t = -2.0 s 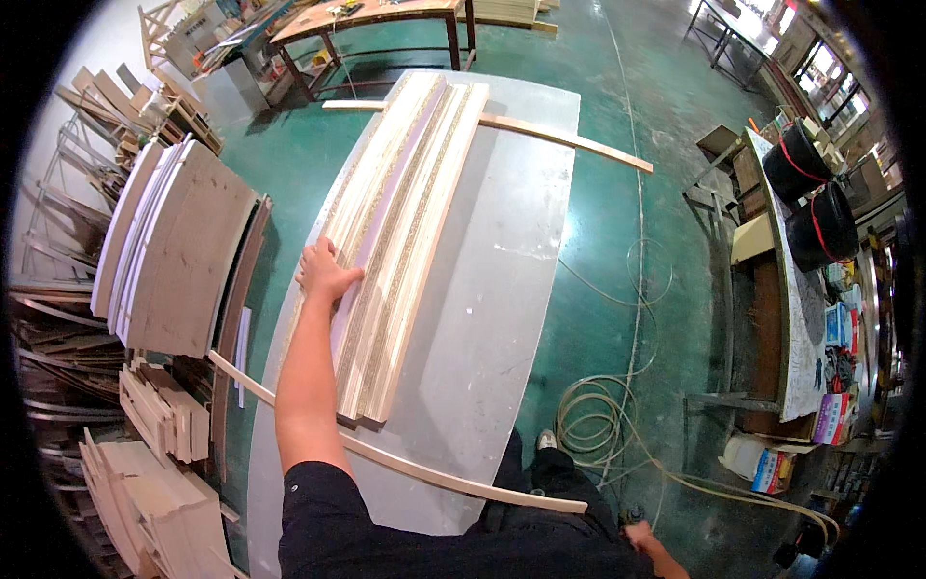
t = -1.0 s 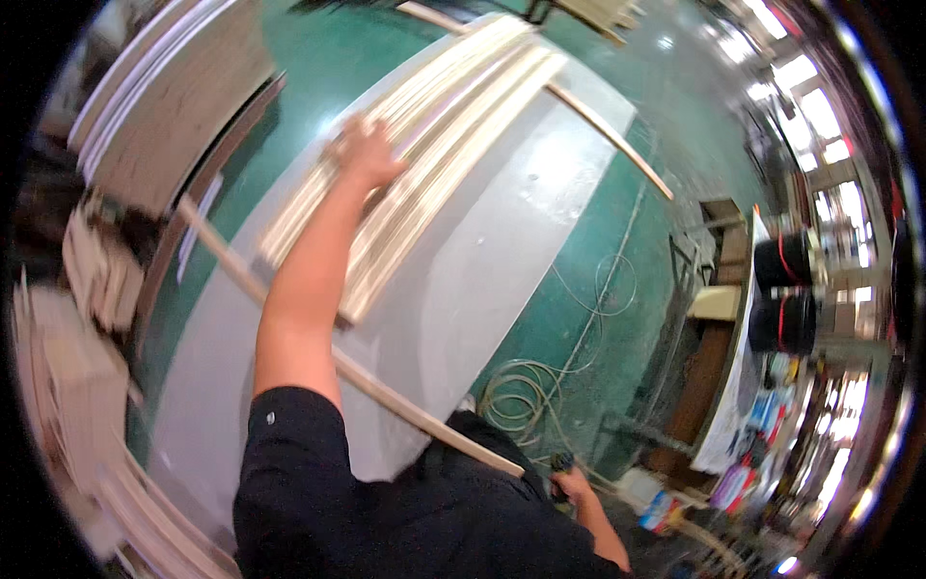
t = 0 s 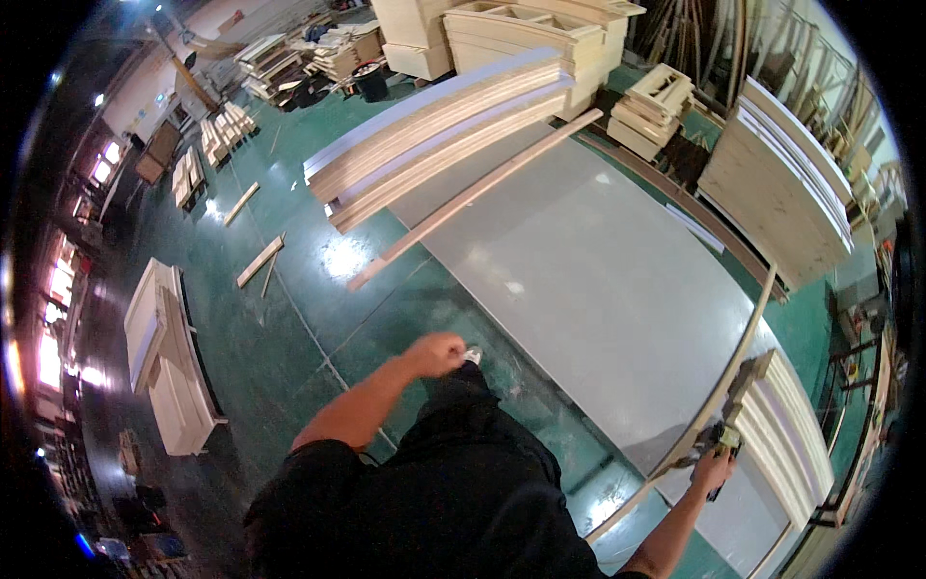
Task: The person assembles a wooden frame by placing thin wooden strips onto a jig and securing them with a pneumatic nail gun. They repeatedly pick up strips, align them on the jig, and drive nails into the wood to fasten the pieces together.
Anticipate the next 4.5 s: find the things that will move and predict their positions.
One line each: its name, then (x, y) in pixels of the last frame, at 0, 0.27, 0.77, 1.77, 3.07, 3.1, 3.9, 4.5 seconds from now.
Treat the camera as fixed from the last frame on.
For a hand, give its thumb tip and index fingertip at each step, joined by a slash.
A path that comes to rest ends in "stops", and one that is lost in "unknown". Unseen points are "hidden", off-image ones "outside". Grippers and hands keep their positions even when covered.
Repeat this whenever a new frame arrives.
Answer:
bundle of wooden strips: (431, 111) (431, 111) (431, 111) (428, 131) (486, 183) (492, 188) (594, 312) (592, 309)
left hand: (457, 356)/(455, 349) (344, 207)/(337, 189) (327, 191)/(305, 171) (318, 180)/(329, 195) (334, 253)/(342, 252) (338, 262)/(347, 261) (432, 311)/(452, 337) (435, 308)/(438, 315)
right hand: (715, 453)/(730, 447) (657, 420)/(671, 410) (502, 287)/(500, 278) (467, 275)/(465, 268) (486, 142)/(507, 152) (493, 151)/(512, 161) (601, 286)/(637, 314) (583, 292)/(579, 280)

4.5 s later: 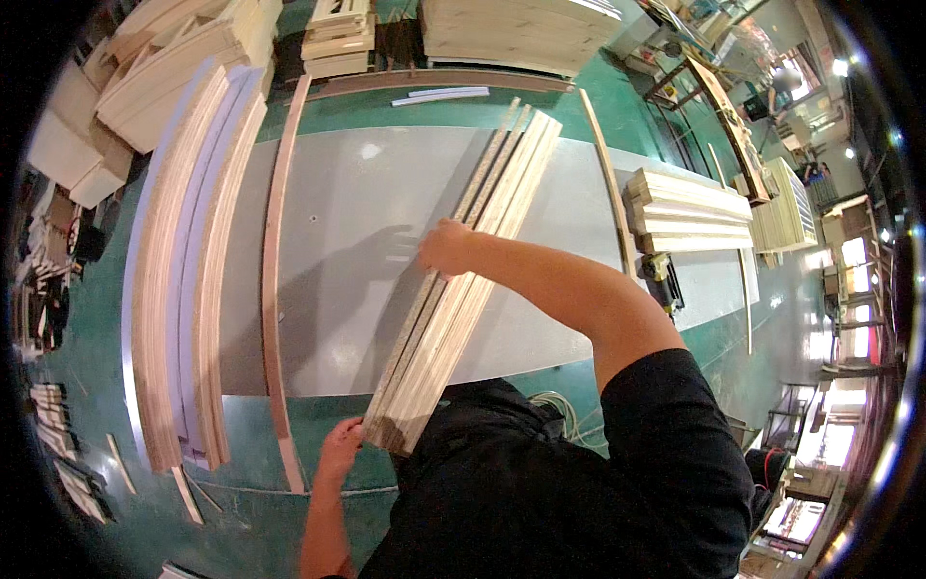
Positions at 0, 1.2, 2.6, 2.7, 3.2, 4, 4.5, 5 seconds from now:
bundle of wooden strips: (463, 275) (472, 268) (479, 257) (471, 265) (460, 281) (469, 274) (460, 291) (457, 293)
left hand: (359, 424)/(362, 419) (404, 457)/(383, 455) (403, 469)/(396, 463) (407, 474)/(397, 468) (407, 469)/(396, 467) (376, 462)/(351, 447) (329, 417)/(328, 424) (325, 385)/(287, 376)
right hand: (451, 278)/(433, 268) (499, 286)/(486, 282) (552, 130)/(554, 128) (549, 132)/(550, 130) (553, 131)/(554, 130) (507, 117)/(520, 114) (549, 138)/(555, 129) (572, 159)/(580, 139)

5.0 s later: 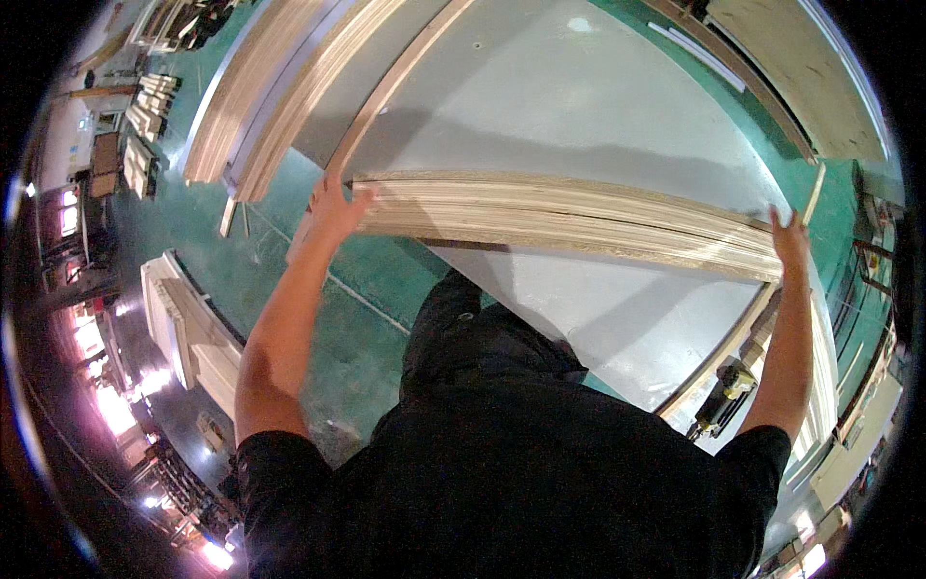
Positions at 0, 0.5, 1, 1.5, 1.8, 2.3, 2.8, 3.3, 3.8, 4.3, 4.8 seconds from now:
yellow pneumatic nail gun: (725, 398) (725, 398) (725, 398) hidden hidden hidden hidden (731, 396) (730, 378) (663, 409) (482, 229)
bundle of wooden strips: (572, 217) (571, 210) (590, 201) (600, 207) (597, 198) (580, 183) (597, 186) (582, 172) (579, 190) (527, 187) (482, 172)
left hand: (380, 194)/(356, 164) (420, 229)/(456, 174) (405, 206)/(443, 153) (365, 205)/(341, 167) (347, 194)/(344, 188) (360, 180)/(358, 177) (359, 173)/(357, 169) (354, 183)/(331, 154) (382, 206)/(401, 136) (401, 204)/(426, 150) (409, 204)/(428, 154)
right hand: (772, 215)/(792, 207) (705, 273)/(713, 199) (694, 267)/(706, 196) (754, 284)/(775, 281) (764, 274)/(767, 273) (774, 263)/(773, 266) (772, 266)/(770, 271) (731, 361)/(754, 363) (727, 385)/(754, 384) (634, 411)/(642, 395) (439, 238)/(435, 208)

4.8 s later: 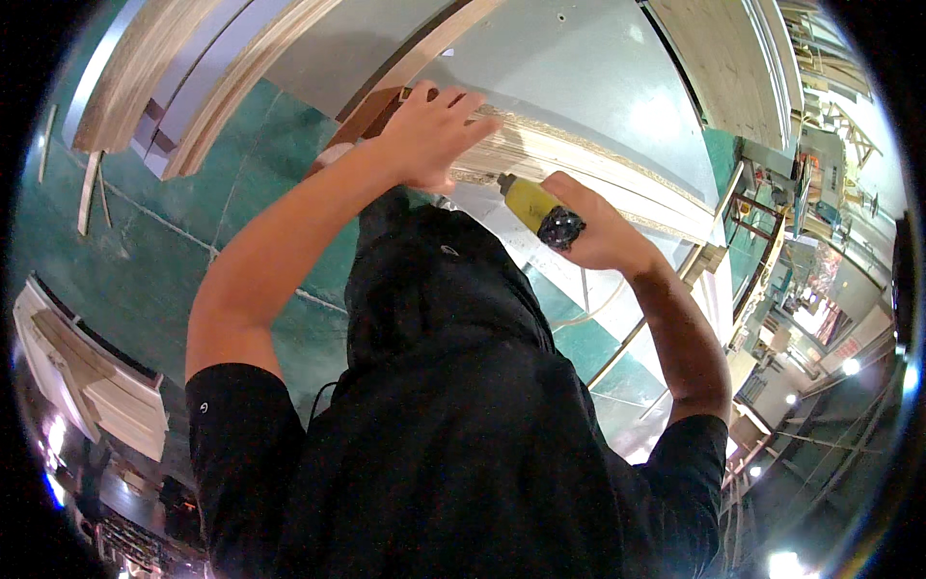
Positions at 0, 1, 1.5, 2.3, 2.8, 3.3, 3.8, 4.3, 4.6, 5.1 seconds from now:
yellow pneumatic nail gun: (541, 211) (526, 188) (515, 190) (612, 275) (620, 280) stops
bundle of wooden strips: (572, 162) (563, 150) (559, 147) (594, 178) (560, 179) (590, 183) (586, 180) (586, 181) (581, 178) (578, 175)
left hand: (445, 176)/(495, 124) (450, 174)/(494, 122) (448, 172)/(494, 121) (443, 178)/(488, 120) (353, 95)/(324, 60) (355, 96)/(336, 81) (358, 98)/(340, 85) (351, 96)/(335, 85) (360, 97)/(342, 86) (363, 97)/(349, 84)
right hand: (546, 232)/(537, 198) (541, 210)/(527, 179) (531, 210)/(518, 179) (605, 288)/(616, 264) (680, 245)/(693, 236) (698, 198)/(697, 197) stops

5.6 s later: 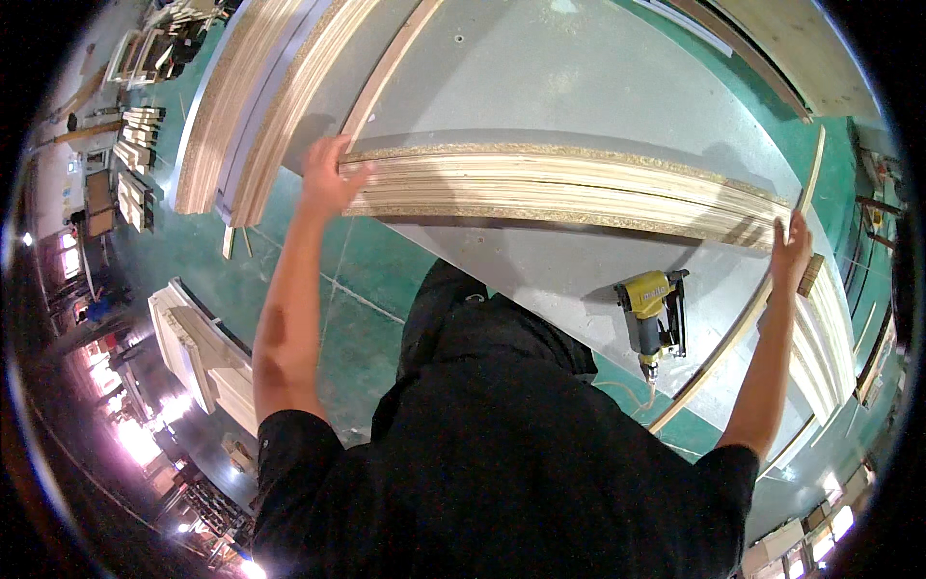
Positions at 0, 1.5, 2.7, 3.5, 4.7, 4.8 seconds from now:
yellow pneumatic nail gun: (653, 313) (689, 315) (408, 140) (424, 135) (671, 290) (667, 288)
bundle of wooden strips: (567, 184) (507, 177) (467, 181) (465, 181) (592, 186) (586, 188)
left hand: (367, 177)/(345, 141) (398, 213)/(404, 135) (402, 201)/(401, 134) (402, 202)/(401, 135) (553, 217)/(602, 151) (555, 217)/(602, 151)
right hand: (773, 217)/(787, 208) (672, 315)/(693, 304) (440, 164)/(437, 147) (447, 160)/(442, 131) (669, 323)/(669, 276) (676, 309)/(670, 275)

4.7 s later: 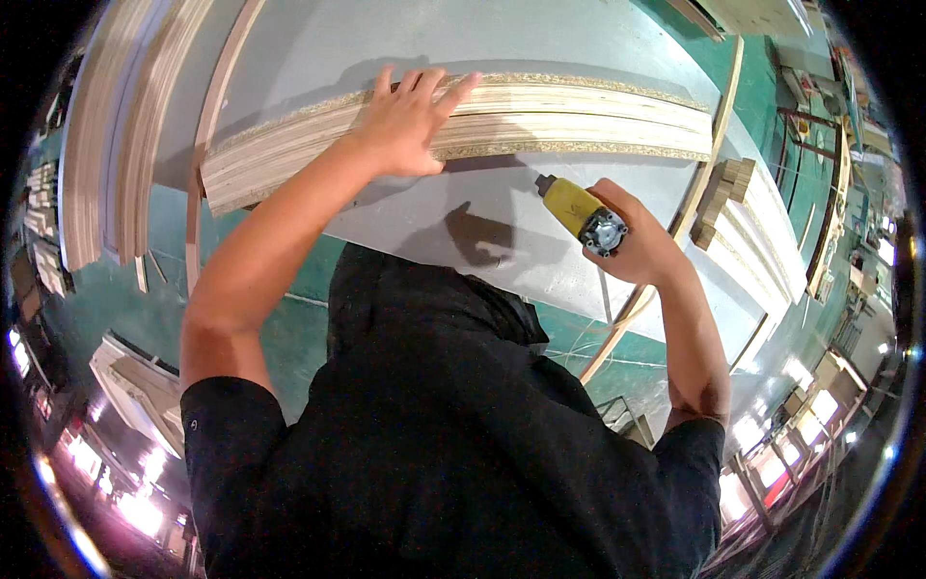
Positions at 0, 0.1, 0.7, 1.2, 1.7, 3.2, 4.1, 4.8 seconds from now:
yellow pneumatic nail gun: (583, 216) (578, 214) (532, 148) (529, 149) (527, 152) (528, 79) (713, 200) (707, 174)
bundle of wooden strips: (470, 116) (464, 120) (424, 126) (409, 123) (410, 120) (419, 123) (533, 117) (534, 123)
left hand: (432, 159)/(476, 75) (435, 159)/(476, 75) (443, 154)/(474, 76) (447, 156)/(475, 72) (452, 155)/(477, 71) (437, 158)/(447, 76) (588, 152)/(628, 101) (586, 154)/(623, 112)
right hand: (588, 252)/(579, 200) (593, 235)/(579, 198) (560, 171)/(520, 130) (556, 183)/(515, 132) (552, 181)/(518, 139) (552, 117)/(539, 75) (721, 217)/(715, 197) (717, 198)/(706, 160)

